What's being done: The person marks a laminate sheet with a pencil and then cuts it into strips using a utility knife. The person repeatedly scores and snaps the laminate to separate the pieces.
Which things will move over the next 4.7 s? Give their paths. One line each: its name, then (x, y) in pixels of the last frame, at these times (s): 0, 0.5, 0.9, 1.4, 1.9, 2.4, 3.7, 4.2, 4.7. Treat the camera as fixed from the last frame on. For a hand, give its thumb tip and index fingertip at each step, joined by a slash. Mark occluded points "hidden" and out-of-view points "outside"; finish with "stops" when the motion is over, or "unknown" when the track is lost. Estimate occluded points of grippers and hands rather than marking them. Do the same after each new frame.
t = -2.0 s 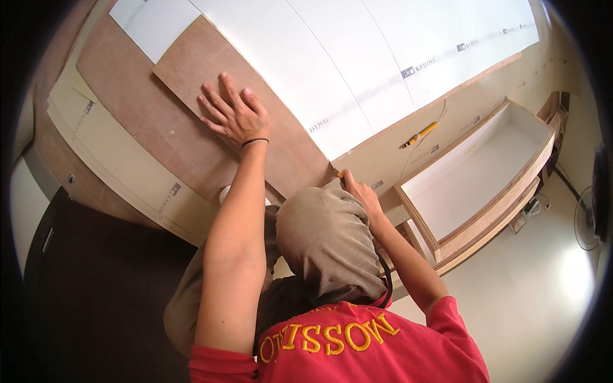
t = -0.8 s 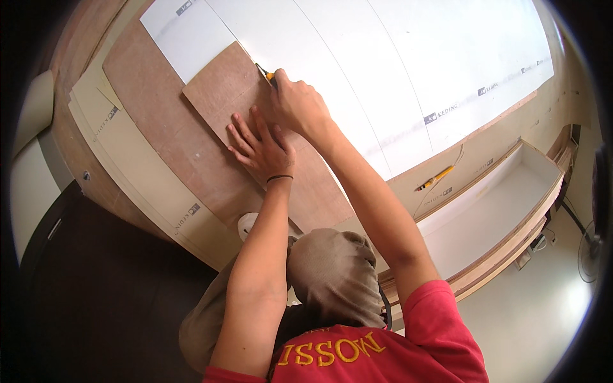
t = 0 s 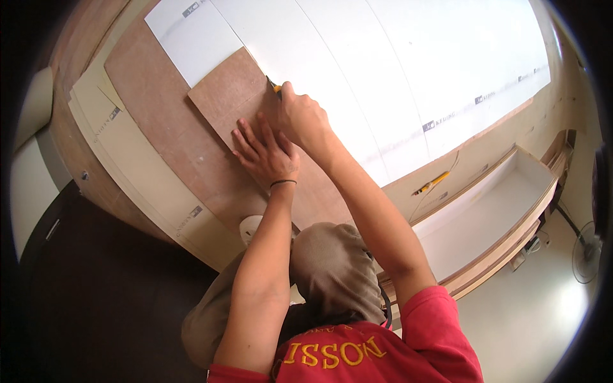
yellow and black utility knife: (277, 89) (343, 194) (355, 213) (298, 98) (275, 82) (284, 97) (321, 135) (278, 87) (306, 131)
right hand: (279, 107)/(290, 99) (343, 203)/(350, 197) (357, 225)/(362, 219) (300, 114)/(310, 110) (279, 97)/(288, 93) (290, 117)/(299, 109) (325, 149)/(333, 144) (280, 102)/(291, 97) (312, 144)/(317, 138)

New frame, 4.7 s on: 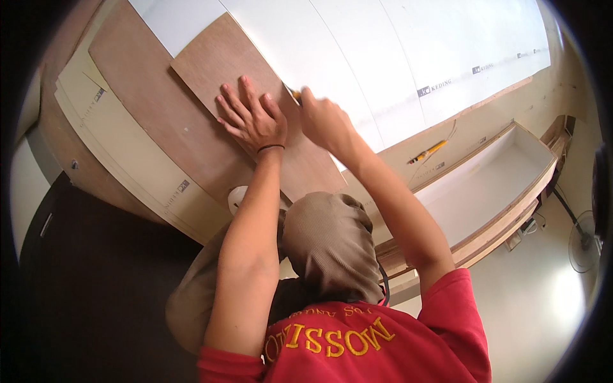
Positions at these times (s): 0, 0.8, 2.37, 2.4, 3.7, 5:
yellow and black utility knife: (296, 96) (346, 183) (291, 89) (295, 97) (369, 183) (317, 135)
right hand: (302, 109)/(308, 103) (347, 196)/(355, 189) (299, 109)/(305, 100) (303, 117)/(309, 107) (362, 188)/(368, 184) (324, 148)/(327, 141)

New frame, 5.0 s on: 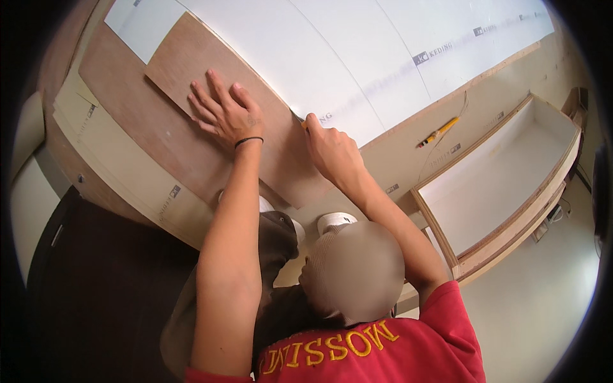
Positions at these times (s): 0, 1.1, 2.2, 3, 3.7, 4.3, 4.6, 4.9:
yellow and black utility knife: (305, 124) (350, 183) (317, 141) (324, 152) (350, 182) (349, 178) (341, 156) (334, 144)
right hand: (314, 139)/(317, 130) (352, 190)/(358, 184) (322, 152)/(327, 143) (333, 165)/(335, 156) (351, 186)/(357, 182) (340, 187)/(350, 177) (329, 169)/(340, 152) (314, 164)/(330, 138)

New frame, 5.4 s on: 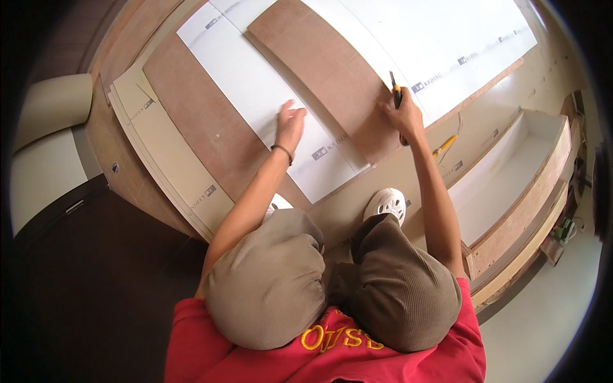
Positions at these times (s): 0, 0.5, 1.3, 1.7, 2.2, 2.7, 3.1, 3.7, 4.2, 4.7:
yellow and black utility knife: (397, 91) (381, 102) (377, 102) (382, 114) (365, 186) (362, 185) (366, 188) (367, 194) (364, 188) (360, 189)
rectangular plywood board: (328, 75) (333, 68) (344, 72) (350, 90) stops
white laminate strip: (264, 105) (267, 108) (279, 107) (263, 116) (264, 120) (261, 120) (262, 119) (261, 119) (261, 120) (254, 122)
left hand: (301, 112)/(287, 105) (280, 143)/(263, 150) (289, 143)/(284, 137) (276, 160)/(276, 164) (277, 163)/(277, 173) (277, 163)/(272, 178) (278, 162)/(278, 173) (277, 164)/(277, 175) stops
right hand: (378, 103)/(395, 97) (362, 120)/(388, 93) (361, 122)/(390, 93) (374, 120)/(390, 112) (363, 190)/(369, 187) (363, 191)/(368, 186) (366, 194)/(371, 190) (368, 200)/(373, 195) (366, 195)/(371, 191) (363, 195)/(369, 191)

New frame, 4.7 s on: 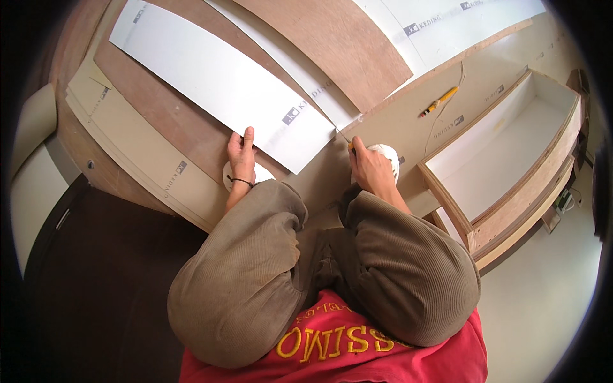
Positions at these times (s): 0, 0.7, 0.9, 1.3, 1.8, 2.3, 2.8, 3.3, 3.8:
yellow and black utility knife: (351, 146) (354, 147) (353, 147) (362, 152) (365, 147) (367, 144) (370, 143) (368, 143) (363, 143)
white laminate strip: (223, 80) (229, 80) (228, 79) (221, 77) (188, 70) (164, 72) (173, 68) (102, 57) (64, 52)
left hand: (251, 125)/(256, 133) (252, 124)/(256, 133) (251, 125)/(255, 135) (245, 125)/(250, 124) (192, 122)/(184, 114) (160, 119)/(166, 107) (153, 86)/(144, 80) (71, 73)/(69, 67) unknown
right hand: (355, 153)/(361, 148) (356, 154)/(362, 149) (355, 154)/(362, 148) (361, 155)/(366, 150) (361, 151)/(366, 145) stops

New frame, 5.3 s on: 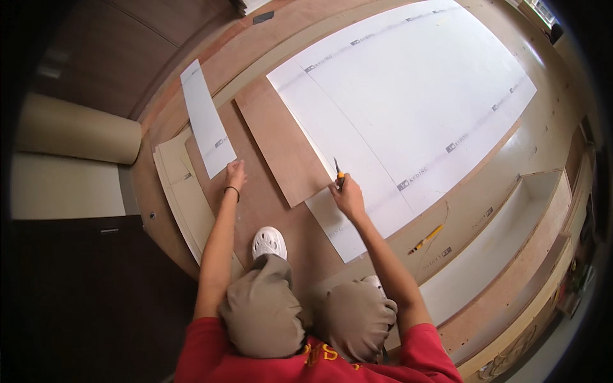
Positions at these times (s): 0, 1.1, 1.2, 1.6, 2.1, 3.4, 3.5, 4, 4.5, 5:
yellow and black utility knife: (340, 176) (319, 132) (321, 131) (312, 127) (314, 128) (308, 127) (308, 127) (319, 128) stops
left hand: (246, 159)/(239, 162) (277, 148)/(270, 154) (269, 143)/(265, 151) (259, 132)/(247, 137) (258, 134)/(246, 136) (254, 138)/(244, 139) (254, 138)/(244, 140) (265, 147)/(252, 149) stops
right hand: (330, 184)/(341, 183) (317, 143)/(321, 139) (317, 142)/(322, 138) (311, 134)/(310, 133) (311, 136)/(312, 136) (306, 137)/(307, 137) (306, 137)/(307, 136) (310, 138)/(313, 136) stops

